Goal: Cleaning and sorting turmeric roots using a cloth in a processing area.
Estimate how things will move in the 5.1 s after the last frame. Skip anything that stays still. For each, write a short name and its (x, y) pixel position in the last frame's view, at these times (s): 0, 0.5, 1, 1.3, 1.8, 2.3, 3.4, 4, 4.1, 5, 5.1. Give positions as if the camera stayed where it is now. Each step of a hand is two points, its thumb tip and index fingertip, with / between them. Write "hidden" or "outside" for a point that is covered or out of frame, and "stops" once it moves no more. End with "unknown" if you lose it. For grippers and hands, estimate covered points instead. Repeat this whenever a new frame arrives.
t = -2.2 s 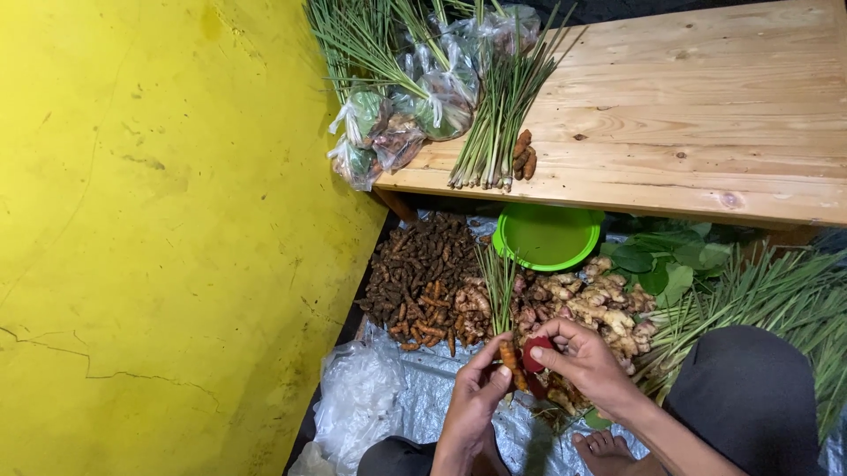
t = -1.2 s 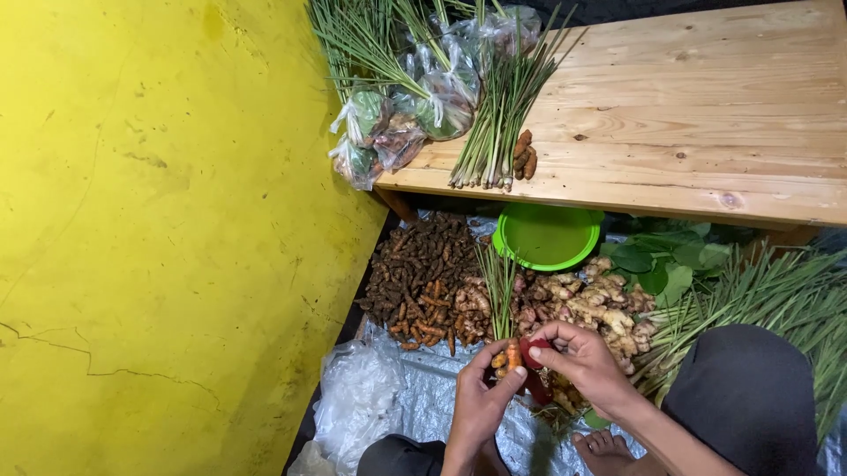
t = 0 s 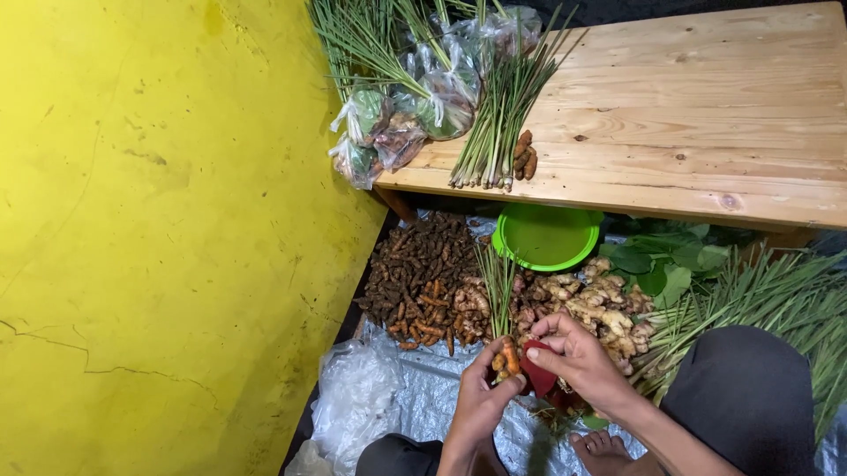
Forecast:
orange branched turmeric root: (508, 361) (499, 358) (506, 359) (511, 360) (514, 361) (519, 362) (516, 355) (516, 360) (516, 361) (433, 346) (429, 351)
dark red cloth: (540, 370) (536, 367) (547, 372) (551, 374) (549, 395) (560, 395) (565, 374) (557, 387) (556, 390) (585, 356) (592, 357)
left hand: (523, 381)/(509, 336) (520, 374)/(501, 334) (526, 375)/(503, 330) (531, 379)/(508, 333) (539, 383)/(510, 331) (538, 386)/(512, 334) (510, 361)/(510, 344) (518, 364)/(516, 351) (517, 362)/(515, 349) (444, 345)/(446, 338) (435, 348)/(436, 348)
right hand: (530, 354)/(531, 336) (530, 355)/(517, 345) (535, 357)/(525, 353) (535, 354)/(530, 356) (525, 370)/(527, 372) (529, 353)/(531, 356) (540, 354)/(536, 337) (537, 363)/(527, 346) (536, 367)/(523, 345) (556, 308)/(553, 325) (560, 306)/(571, 329)

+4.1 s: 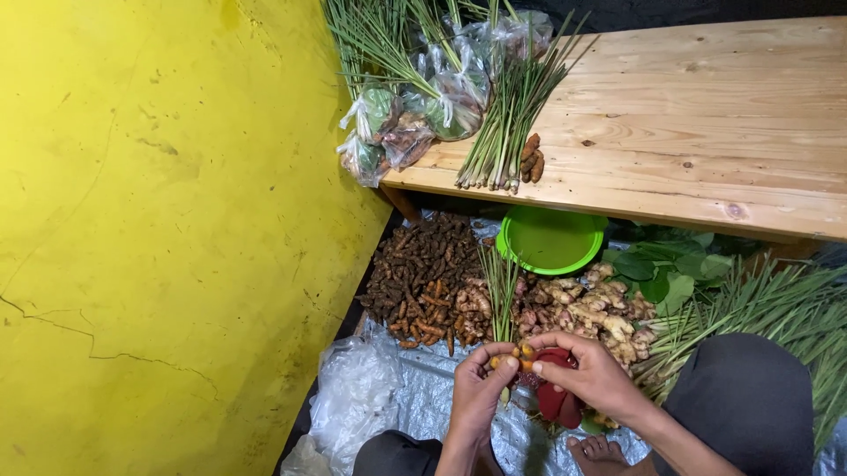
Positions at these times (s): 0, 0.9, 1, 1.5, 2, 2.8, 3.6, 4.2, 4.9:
orange branched turmeric root: (516, 360) (435, 342) (431, 347) (427, 361) (379, 305) (414, 281) (359, 294) stops
dark red cloth: (556, 390) (585, 358) (592, 359) (577, 355) (567, 345) (527, 287) (570, 295) (656, 284) (669, 271)
left hand: (517, 361)/(516, 348) (445, 342)/(447, 335) (436, 344)/(438, 345) (429, 346)/(439, 350) (359, 291)/(383, 289) (394, 266)/(420, 266) (342, 283)/(363, 282) (358, 280)/(360, 284) (362, 288)/(362, 287)
right hand: (536, 366)/(524, 344) (558, 309)/(554, 326) (562, 307)/(572, 330) (550, 305)/(547, 310) (533, 312)/(530, 317) (514, 291)/(506, 285) (544, 258)/(542, 261) (605, 248)/(606, 252) (635, 216)/(634, 228)

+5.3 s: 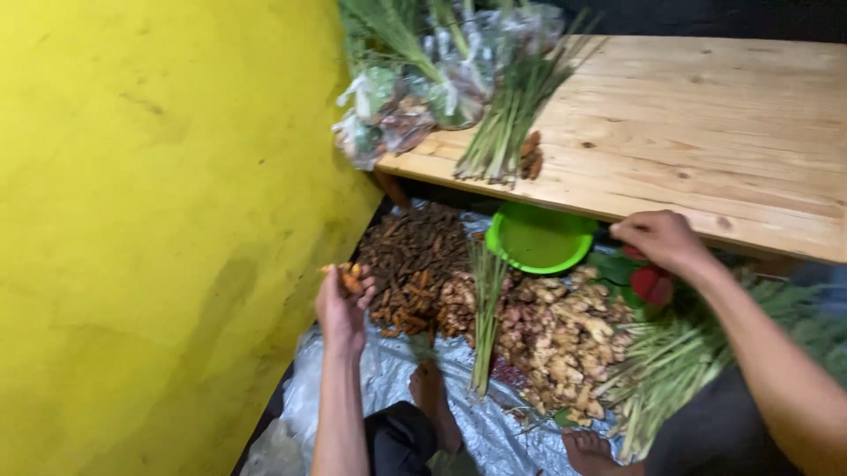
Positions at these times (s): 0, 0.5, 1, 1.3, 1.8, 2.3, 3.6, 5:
orange branched turmeric root: (348, 278) (351, 277) (352, 278) (354, 278) (350, 280) (349, 282) (413, 271) (476, 285)
dark red cloth: (648, 279) (657, 279) (659, 280) (656, 281) (655, 280) (652, 279) (547, 302) (528, 305)
left hand: (334, 268)/(349, 267) (334, 267)/(350, 268) (336, 268)/(352, 269) (337, 269)/(354, 267) (333, 271)/(354, 266) (335, 269)/(346, 271) (436, 282)/(419, 262) (505, 300)/(487, 274)
right hand: (614, 232)/(614, 236) (623, 238)/(622, 242) (622, 236)/(620, 243) (620, 235)/(618, 243) (619, 235)/(615, 242) (615, 235)/(614, 240) (536, 280)/(525, 273) (518, 294)/(525, 291)

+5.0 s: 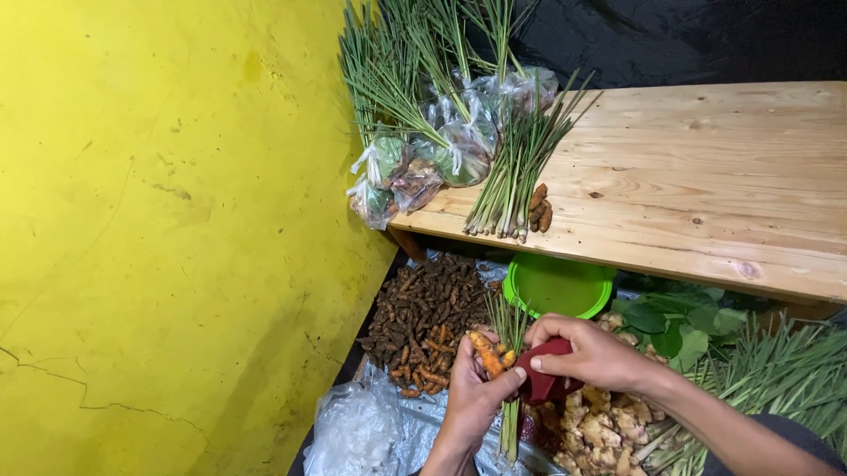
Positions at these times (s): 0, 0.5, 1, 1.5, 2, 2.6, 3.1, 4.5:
orange branched turmeric root: (490, 356) (490, 348) (495, 347) (497, 348) (496, 347) (478, 351) (477, 357) (476, 343)
dark red cloth: (545, 374) (554, 387) (537, 380) (537, 381) (539, 377) (541, 381) (534, 379) (551, 400)
left hand: (520, 372)/(500, 343) (506, 370)/(497, 330) (512, 368)/(505, 333) (508, 365)/(508, 340) (510, 364)/(507, 339) (497, 363)/(491, 345) (509, 368)/(489, 347) (476, 345)/(477, 327)
right hand: (534, 363)/(541, 360) (528, 354)/(533, 359) (527, 353)/(529, 355) (527, 347)/(530, 350) (528, 349)/(531, 348) (527, 348)/(527, 345) (525, 348)/(521, 348) (507, 364)/(512, 370)

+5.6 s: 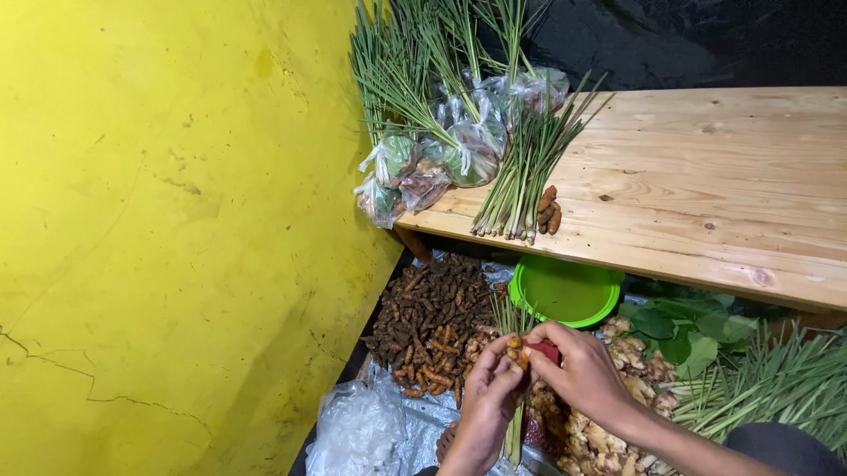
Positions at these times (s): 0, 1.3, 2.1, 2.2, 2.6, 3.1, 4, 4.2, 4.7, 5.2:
dark red cloth: (545, 356) (553, 341) (548, 341) (607, 336) (597, 335) (604, 335) hidden hidden (569, 369) (609, 401)
left hand: (521, 368)/(520, 335) (516, 370)/(510, 336) (518, 372)/(512, 341) (517, 372)/(515, 342) (517, 372)/(513, 341) (523, 374)/(516, 342) (525, 375)/(518, 341) (519, 374)/(519, 343) (502, 366)/(513, 340) (527, 376)/(523, 357)
right hand: (529, 356)/(529, 353) (535, 359)/(522, 345) (541, 360)/(523, 344) (538, 358)/(525, 347) (538, 356)/(528, 346) (535, 359)/(529, 350) (534, 361)/(528, 350) (543, 349)/(538, 341) (549, 344)/(546, 335) (541, 368)/(530, 366)

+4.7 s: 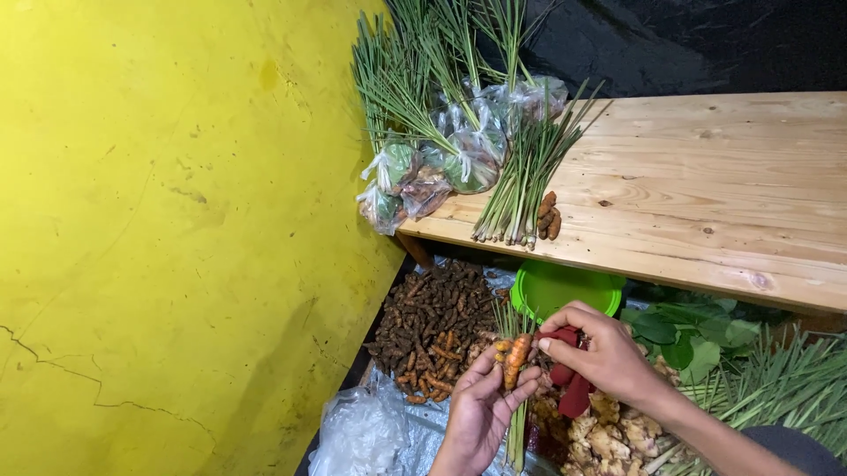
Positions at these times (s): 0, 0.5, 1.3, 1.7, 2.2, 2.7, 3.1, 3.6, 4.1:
orange branched turmeric root: (513, 358) (521, 367) (562, 265) (584, 227) (568, 216) (558, 223) (561, 230) stops
dark red cloth: (566, 370) (607, 401) (617, 339) (601, 282) (571, 271) (578, 266) (579, 274) (595, 350) (527, 434)
left hand: (501, 367)/(511, 342) (525, 377)/(522, 359) (449, 333)/(463, 368) (390, 328)/(414, 327) (396, 333)/(418, 336) (400, 335)/(422, 335) (375, 329)/(397, 328) (401, 335)/(410, 331) (540, 464)/(540, 420)
right hand: (546, 345)/(544, 337) (539, 369)/(529, 367) (587, 263)/(579, 273) (599, 224)/(599, 230) (571, 220)/(571, 231) (565, 222)/(566, 227) (562, 226)/(564, 228) (569, 320)/(557, 312) (522, 403)/(512, 400)

